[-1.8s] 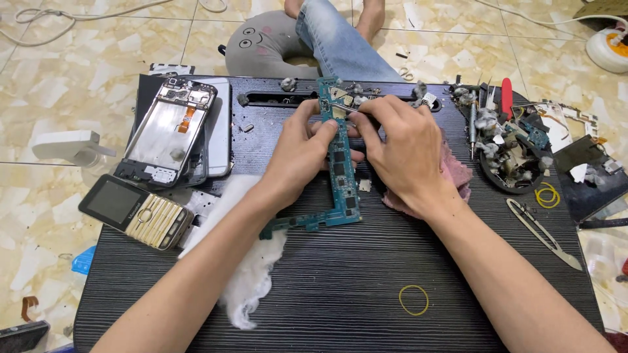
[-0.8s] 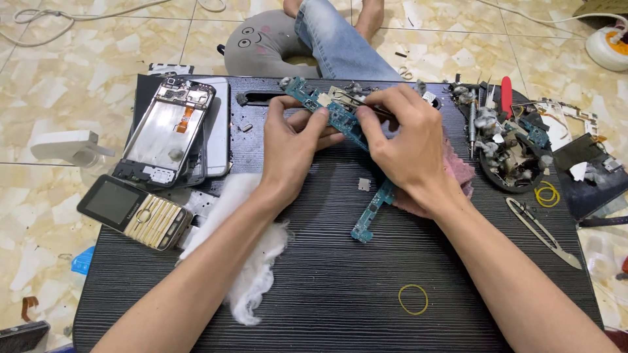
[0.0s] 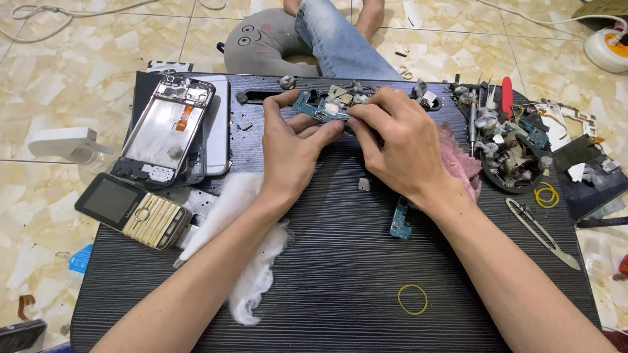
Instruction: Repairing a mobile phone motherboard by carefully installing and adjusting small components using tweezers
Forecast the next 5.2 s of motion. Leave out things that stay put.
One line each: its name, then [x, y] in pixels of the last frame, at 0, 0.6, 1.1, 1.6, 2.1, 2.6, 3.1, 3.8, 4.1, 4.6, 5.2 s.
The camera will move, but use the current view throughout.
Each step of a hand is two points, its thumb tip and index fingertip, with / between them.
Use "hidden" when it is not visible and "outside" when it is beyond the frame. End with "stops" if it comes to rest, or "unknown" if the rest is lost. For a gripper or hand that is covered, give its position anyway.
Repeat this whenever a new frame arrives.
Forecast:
metal tweezers: [343, 116] [344, 115] [343, 117] [344, 119] [346, 118] [355, 124] [353, 127] [351, 127] [353, 129] [347, 120] [347, 119]
left hand: [337, 126]/[295, 96] [336, 126]/[292, 99] [338, 126]/[296, 98] [334, 126]/[297, 98] [339, 124]/[303, 95] [342, 128]/[306, 96] [300, 92]/[324, 111] [301, 94]/[325, 112] [302, 94]/[323, 110] [296, 92]/[321, 108] [291, 94]/[321, 101]

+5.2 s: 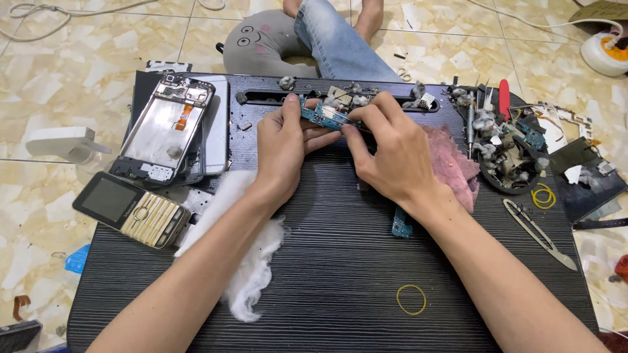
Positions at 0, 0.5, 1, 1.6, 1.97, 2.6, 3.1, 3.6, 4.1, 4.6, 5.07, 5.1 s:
teal L-shaped motherboard: [332, 120] [328, 117] [339, 114] [327, 114] [330, 117] [344, 111] [327, 153] [340, 166] [340, 166] [343, 173] [341, 181] [341, 180]
metal tweezers: [347, 120] [338, 121] [352, 99] [338, 115] [346, 114] [358, 95] [358, 101] [365, 110] [371, 108] [360, 107] [354, 114] [354, 114]
left hand: [292, 94]/[321, 101] [293, 97]/[323, 102] [286, 98]/[313, 103] [296, 95]/[323, 98] [293, 96]/[321, 100] [310, 103]/[307, 99] [294, 107]/[297, 90] [338, 121]/[339, 91] [339, 121]/[341, 92] [349, 129]/[351, 100] [336, 106]/[353, 122] [335, 108]/[352, 123]
right hand: [343, 125]/[350, 120] [342, 120]/[347, 127] [358, 102]/[358, 110] [341, 120]/[344, 121] [347, 115]/[352, 124] [359, 101]/[357, 102] [363, 108]/[357, 109] [364, 113]/[356, 103] [369, 110]/[362, 104] [367, 110]/[362, 106] [363, 109]/[359, 113] [363, 110]/[358, 113]

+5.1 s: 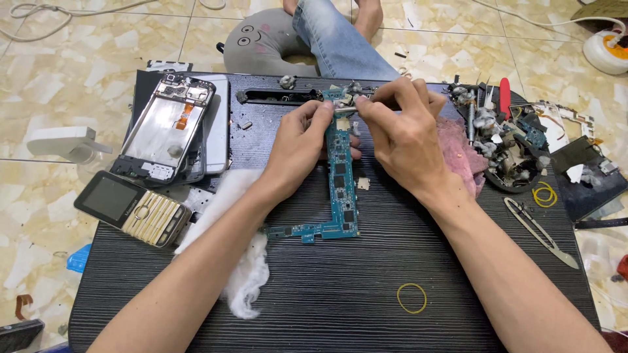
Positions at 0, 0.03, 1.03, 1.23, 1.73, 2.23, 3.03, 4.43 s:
left hand: [336, 102]/[353, 118] [335, 104]/[352, 119] [353, 124]/[362, 111] [354, 124]/[363, 110] [356, 125]/[364, 109] [354, 117]/[359, 112] [360, 138]/[357, 120] [358, 137]/[355, 111]
right hand: [362, 105]/[358, 109] [362, 106]/[357, 109] [363, 112]/[361, 133] [364, 107]/[371, 135] [365, 107]/[369, 130] [351, 106]/[366, 112] [362, 118]/[358, 127] [361, 125]/[351, 130]

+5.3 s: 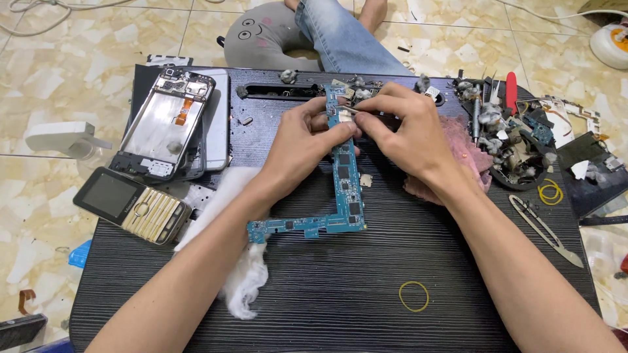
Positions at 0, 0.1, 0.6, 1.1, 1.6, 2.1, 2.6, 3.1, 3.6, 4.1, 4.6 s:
teal L-shaped motherboard: [345, 168] [345, 170] [344, 172] [342, 171] [346, 164] [346, 166] [339, 155] [348, 164] stops
metal tweezers: [354, 110] [354, 110] [357, 111] [358, 110] [357, 105] [354, 107] [368, 98] [358, 107] [362, 99] [403, 85] [388, 89]
left hand: [364, 128]/[359, 100] [361, 128]/[357, 101] [354, 126]/[359, 105] [356, 122]/[360, 103] [358, 118]/[356, 98] [359, 119]/[358, 100] [344, 107]/[346, 101] [356, 119]/[355, 95] [347, 114]/[346, 94] [349, 111]/[350, 100] [356, 119]/[357, 104]
right hand: [359, 113]/[354, 109] [359, 115]/[353, 113] [361, 114]/[354, 121] [355, 115]/[356, 127] [363, 108]/[355, 108] [358, 111]/[349, 114] [377, 95]/[368, 104] [363, 108]/[354, 107] [370, 102]/[360, 97] [411, 67]/[398, 60] [396, 78]/[385, 65]

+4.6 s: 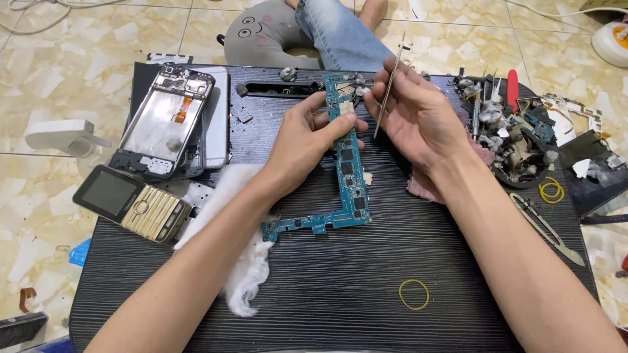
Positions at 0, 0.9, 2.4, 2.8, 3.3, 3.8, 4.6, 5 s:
metal tweezers: [389, 86] [368, 99] [372, 103] [361, 106] [355, 106] [361, 106] [349, 108] [349, 109]
left hand: [356, 116]/[357, 102] [352, 113]/[350, 99] [360, 110]/[361, 110] [351, 110]/[353, 106] [348, 113]/[353, 109] [345, 113]/[352, 114] [354, 114]/[358, 116] [353, 117]/[357, 119]
right hand: [396, 75]/[385, 63] [371, 98]/[360, 91] [355, 106]/[352, 98] [351, 105]/[354, 101] [352, 107]/[360, 104] [361, 106]/[358, 102] [356, 100]/[358, 110] [355, 99]/[355, 109]

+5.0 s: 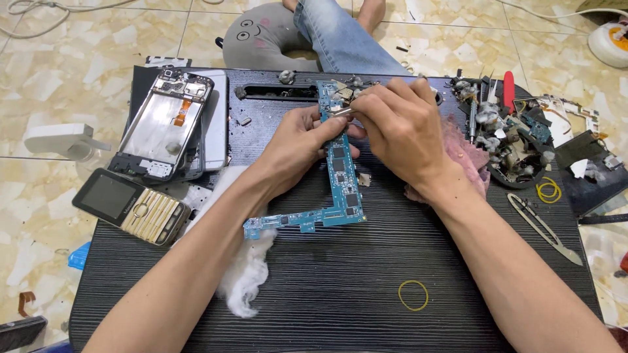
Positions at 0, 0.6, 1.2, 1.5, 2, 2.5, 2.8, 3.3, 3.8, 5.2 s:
teal L-shaped motherboard: [339, 161] [343, 159] [343, 164] [341, 162] [343, 163] [345, 160] [344, 163] [347, 163] [357, 173] [349, 169]
metal tweezers: [347, 112] [349, 104] [345, 103] [343, 103] [345, 104] [372, 78] [372, 82] [374, 84] [391, 75] [410, 78]
left hand: [351, 120]/[355, 122] [346, 113]/[348, 113] [348, 116]/[351, 97] [344, 114]/[349, 95] [350, 115]/[355, 101] [344, 105]/[355, 100] [337, 101]/[354, 103] [342, 103]/[356, 102] [371, 120]/[365, 108] [340, 110]/[333, 97]
right hand: [353, 102]/[353, 112] [355, 108]/[350, 103] [356, 110]/[343, 105] [356, 108]/[347, 105] [354, 109]/[348, 108] [378, 80]/[372, 88] [379, 88]/[378, 87] [375, 89]/[366, 75] [399, 69]/[386, 65] [400, 80]/[386, 66]

